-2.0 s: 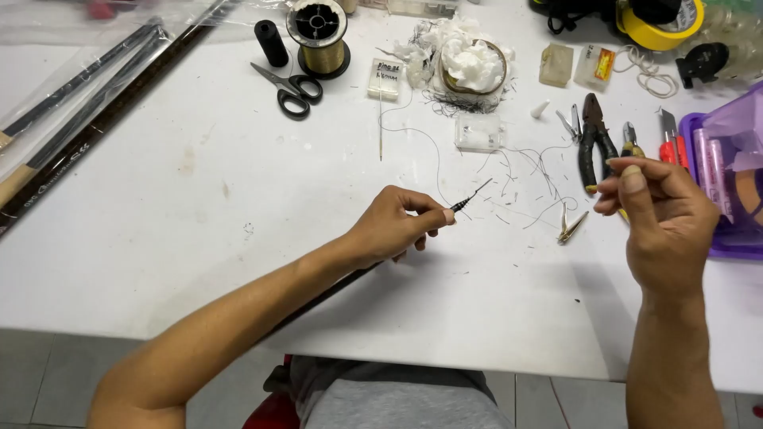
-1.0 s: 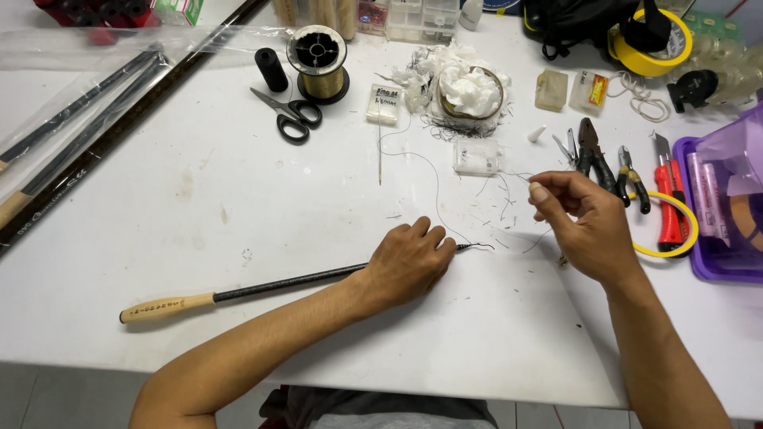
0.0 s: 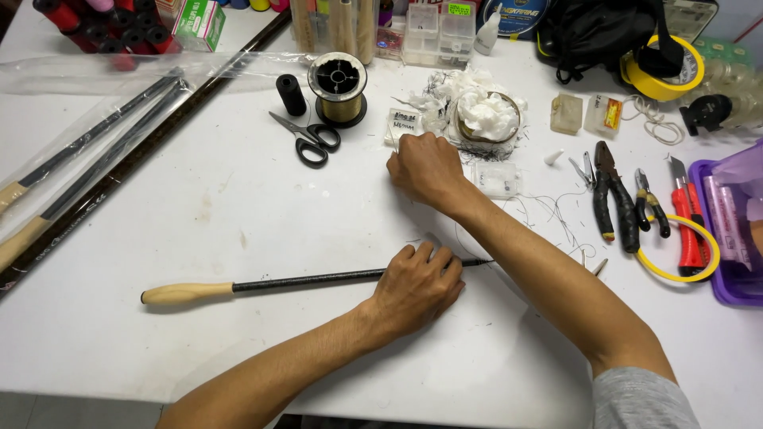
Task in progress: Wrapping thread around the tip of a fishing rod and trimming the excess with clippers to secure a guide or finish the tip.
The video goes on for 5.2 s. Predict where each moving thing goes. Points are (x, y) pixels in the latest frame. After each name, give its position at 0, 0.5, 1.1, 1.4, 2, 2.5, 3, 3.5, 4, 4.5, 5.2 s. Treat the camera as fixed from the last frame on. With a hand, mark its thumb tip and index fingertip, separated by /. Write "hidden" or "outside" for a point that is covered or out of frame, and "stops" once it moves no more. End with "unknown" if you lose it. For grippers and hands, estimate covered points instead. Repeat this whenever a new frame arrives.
long thin needle: (437, 181) (494, 188) (512, 243) (481, 248) (437, 220) (447, 224) (460, 244) (466, 259) (478, 277) (478, 282) (480, 285)
metal nail clippers: (593, 268) (593, 268) (593, 268) (593, 268) (593, 268) (593, 268) (598, 277) (614, 236) (588, 261) (581, 270) (576, 273)
left hand: (459, 277)/(448, 271) (475, 283)/(455, 255) (508, 244)/(510, 223) (488, 235)/(490, 234) (444, 219)/(443, 222) (446, 232)/(447, 234) (460, 254)/(466, 244) (468, 266)/(473, 254) (479, 281)/(488, 271) (482, 285)/(490, 276) (483, 286)/(491, 279)
right hand: (399, 158)/(411, 165) (488, 183)/(491, 195) (511, 247)/(502, 252) (489, 266)/(477, 265) (605, 211)/(601, 212) (642, 205)/(643, 203) (589, 267)/(601, 281) (607, 238)/(602, 245) (583, 296)/(625, 261) (575, 308)/(624, 272) (577, 310)/(621, 276)

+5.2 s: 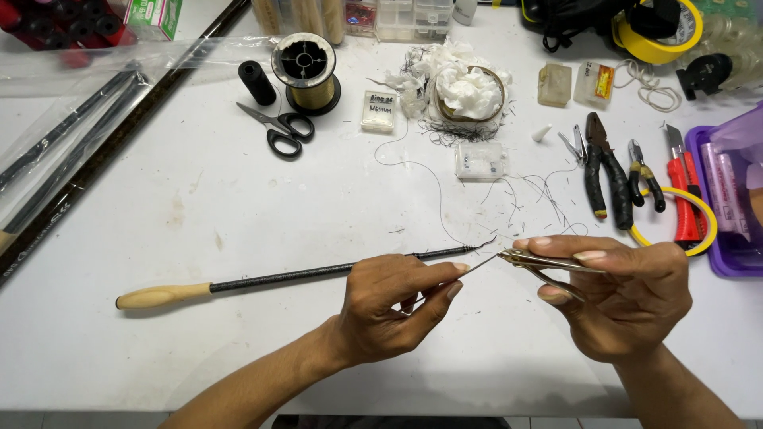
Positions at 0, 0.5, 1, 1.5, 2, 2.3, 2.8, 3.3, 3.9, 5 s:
black fishing rod with wooden handle: (298, 275) (298, 275) (298, 275) (298, 275) (298, 275) (298, 275) (298, 275) (298, 275) (298, 275) (303, 298)
long thin needle: (451, 279) (450, 277) (451, 270) (428, 253) (449, 256) (418, 232) (432, 240) (423, 267) (472, 237) (484, 209)
metal nail clippers: (548, 263) (565, 244) (580, 253) (571, 280) (556, 275) (566, 274) (567, 273) (573, 279) (578, 284) (578, 284)
left hand: (453, 280)/(460, 273) (454, 279)/(460, 269) (449, 275)/(455, 268) (461, 273)/(468, 259) (508, 270)/(502, 274) (469, 239)/(480, 233) (481, 249)/(495, 256) (435, 246)/(463, 276) (429, 251)/(431, 197) (387, 305)/(391, 296)
right hand: (553, 300)/(598, 264) (570, 276)/(611, 239) (581, 284)/(632, 249) (567, 311)/(613, 276) (553, 307)/(599, 278) (558, 303)/(616, 276) (563, 308)/(617, 272) (547, 269)/(565, 262) (465, 258)/(462, 242) (486, 210)/(489, 209)

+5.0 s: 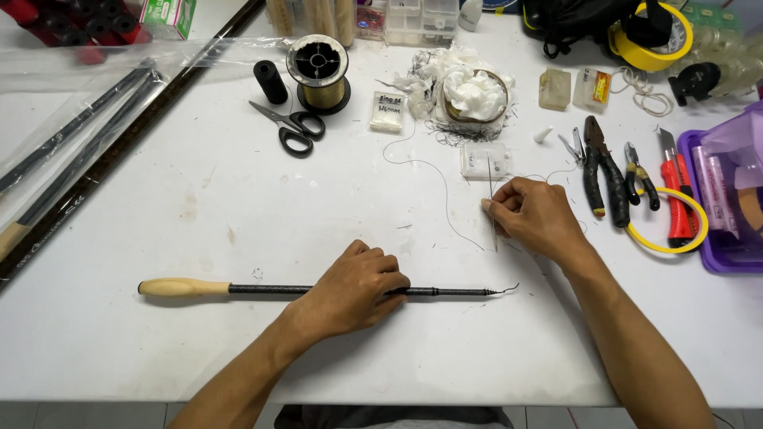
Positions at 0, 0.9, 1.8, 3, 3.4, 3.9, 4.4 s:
spool of gold thread: (320, 74) (320, 74) (320, 74) (411, 155) (442, 161) (353, 168) (379, 253)
left hand: (399, 297)/(402, 289) (400, 304)/(403, 284) (393, 247)/(379, 220) (365, 188)/(352, 127) (469, 197)/(455, 157) (382, 192)/(365, 147) (398, 293)/(386, 232)
right hand: (494, 206)/(496, 205) (472, 184)/(488, 191) (320, 97)/(330, 43) (423, 131)/(410, 108) (575, 105)/(448, 67) (481, 250)/(465, 265) (598, 272)/(590, 276)

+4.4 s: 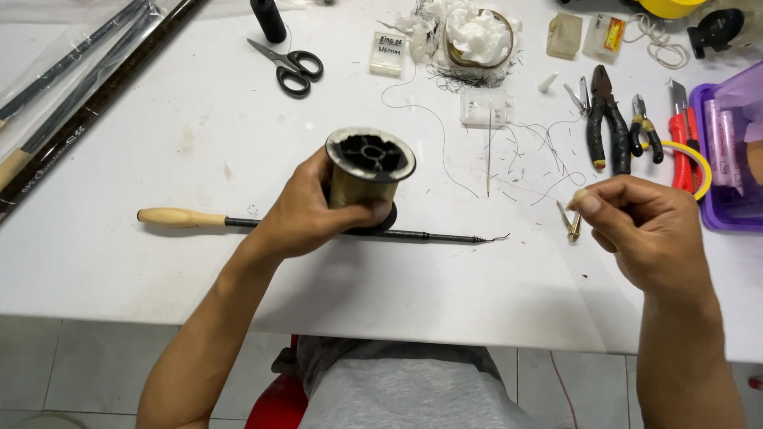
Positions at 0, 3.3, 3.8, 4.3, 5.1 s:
spool of gold thread: (366, 179) (317, 256) (316, 252) (310, 264) (300, 253)
left hand: (380, 210)/(372, 155) (338, 291)/(334, 220) (342, 283)/(326, 229) (338, 296)/(317, 241) (316, 279)/(300, 231)

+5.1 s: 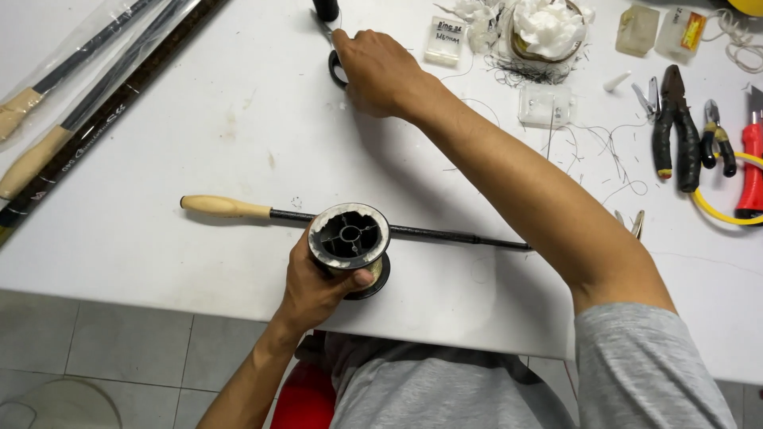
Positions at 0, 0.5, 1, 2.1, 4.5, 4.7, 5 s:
spool of gold thread: (352, 248) (330, 249) (328, 237) (343, 143) (392, 0) stops
black-handled scissors: (337, 62) (361, 87) (457, 207) (640, 238) hidden hidden hidden
left hand: (371, 277)/(351, 224) (339, 273)/(339, 225) (334, 243)/(342, 209) (363, 140)/(359, 111) (367, 99)/(349, 74) (373, 107)/(362, 81) (421, 124)/(418, 103)
right hand: (368, 80)/(358, 66) (389, 95)/(376, 81) (482, 235)/(448, 181) (622, 280)/(614, 193) unknown

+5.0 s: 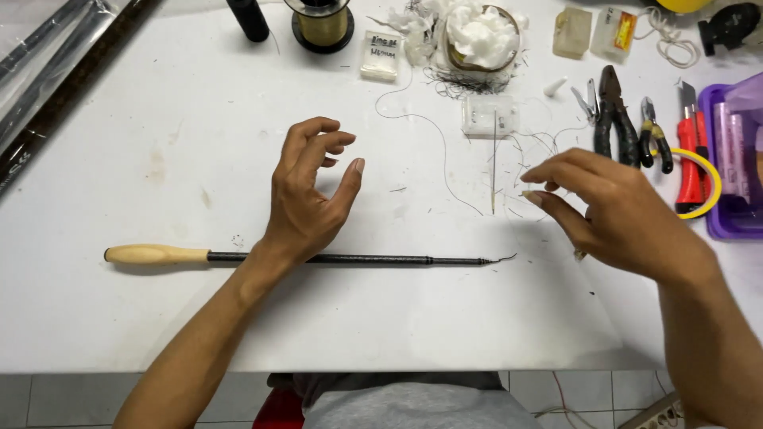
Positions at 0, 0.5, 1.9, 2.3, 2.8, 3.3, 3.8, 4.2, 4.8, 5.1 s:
left hand: (357, 163)/(351, 143) (442, 192)/(440, 174) (497, 232)/(494, 216) (578, 233)/(572, 236) (549, 236)/(539, 218) (556, 257)/(557, 263) (503, 258)/(506, 267) (485, 249)/(492, 257) (479, 241)/(485, 247) (508, 258)/(515, 219)
right hand: (531, 201)/(526, 181) (530, 215)/(530, 206) (583, 189)/(580, 193) (583, 195)/(583, 195) (606, 195)/(601, 176) (632, 182)/(631, 158) (576, 133)/(583, 128) (556, 151)/(562, 153) (580, 150)/(586, 160) (599, 224)/(594, 228)

